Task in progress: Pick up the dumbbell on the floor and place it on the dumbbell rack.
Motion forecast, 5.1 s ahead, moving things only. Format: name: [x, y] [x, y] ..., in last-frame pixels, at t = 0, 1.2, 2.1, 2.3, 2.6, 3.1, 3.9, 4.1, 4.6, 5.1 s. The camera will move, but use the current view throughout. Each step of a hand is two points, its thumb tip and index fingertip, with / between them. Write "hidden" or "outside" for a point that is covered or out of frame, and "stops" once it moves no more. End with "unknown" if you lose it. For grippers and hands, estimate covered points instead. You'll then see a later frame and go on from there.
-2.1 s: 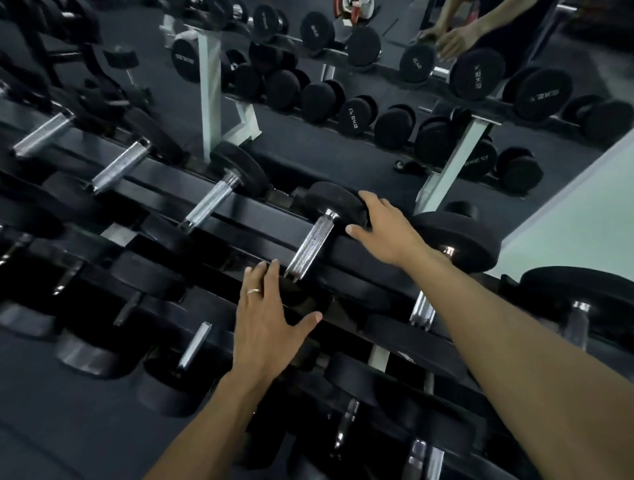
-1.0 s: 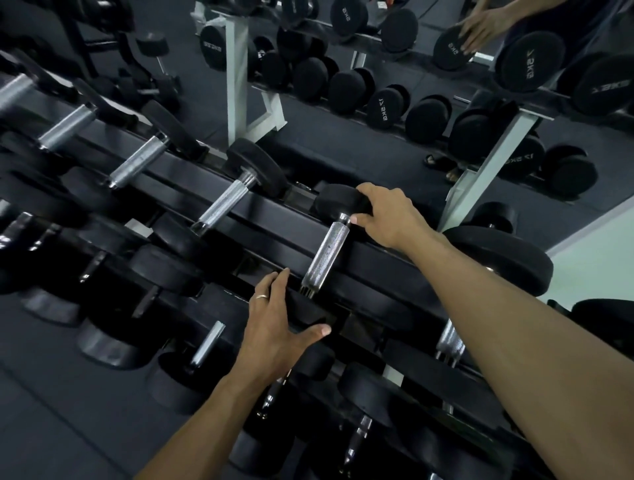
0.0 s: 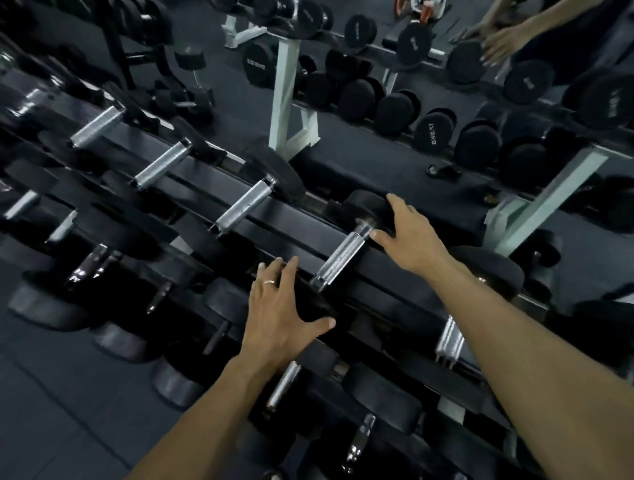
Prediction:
black dumbbell with chrome handle: [342, 255] [341, 254] [327, 257] [327, 257] [327, 257] [327, 257] hidden hidden hidden hidden
black dumbbell with chrome handle: [244, 206] [244, 206] [239, 204] [238, 202] [236, 201] [236, 200] [201, 185] stops
left hand: [334, 320]/[294, 256] [339, 321]/[292, 259] [216, 264]/[203, 206] [216, 259]/[201, 203] [223, 258]/[202, 207] [225, 260]/[197, 207] [133, 198]/[101, 158] [136, 201]/[121, 164] [137, 197]/[121, 168] [135, 195]/[118, 168]
right hand: [370, 231]/[389, 192] [365, 221]/[367, 188] [272, 178]/[281, 150] [272, 175]/[280, 147] [268, 173]/[272, 145] [264, 171]/[267, 144] [175, 143]/[195, 120] [181, 138]/[189, 131] [181, 134]/[183, 125] [175, 133]/[181, 124]

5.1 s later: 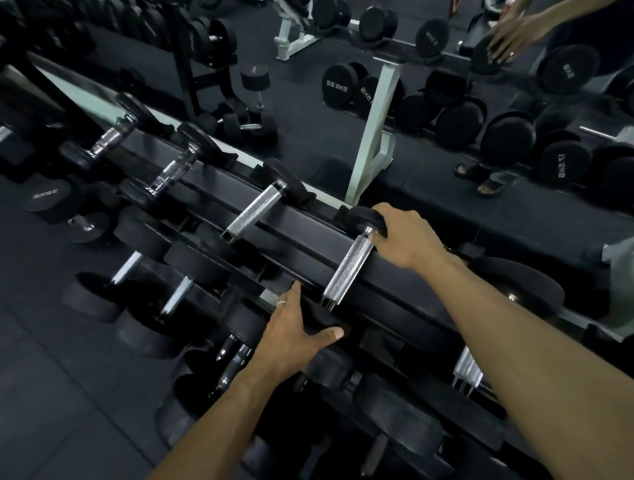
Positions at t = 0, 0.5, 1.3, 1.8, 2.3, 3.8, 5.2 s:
small black dumbbell with contoured chrome handle: [171, 172] [171, 172] [171, 172] [171, 172] [171, 172] [170, 167] [155, 169]
left hand: [342, 327]/[298, 276] [258, 283]/[234, 249] [235, 256]/[212, 215] [237, 255]/[209, 216] [180, 235]/[161, 203] [153, 207]/[129, 177] [97, 169]/[80, 140]
right hand: [372, 231]/[371, 215] [296, 207]/[309, 177] [277, 177]/[278, 160] [273, 174]/[274, 161] [206, 159]/[219, 139] [189, 144]/[194, 127] [129, 113]/[136, 101]

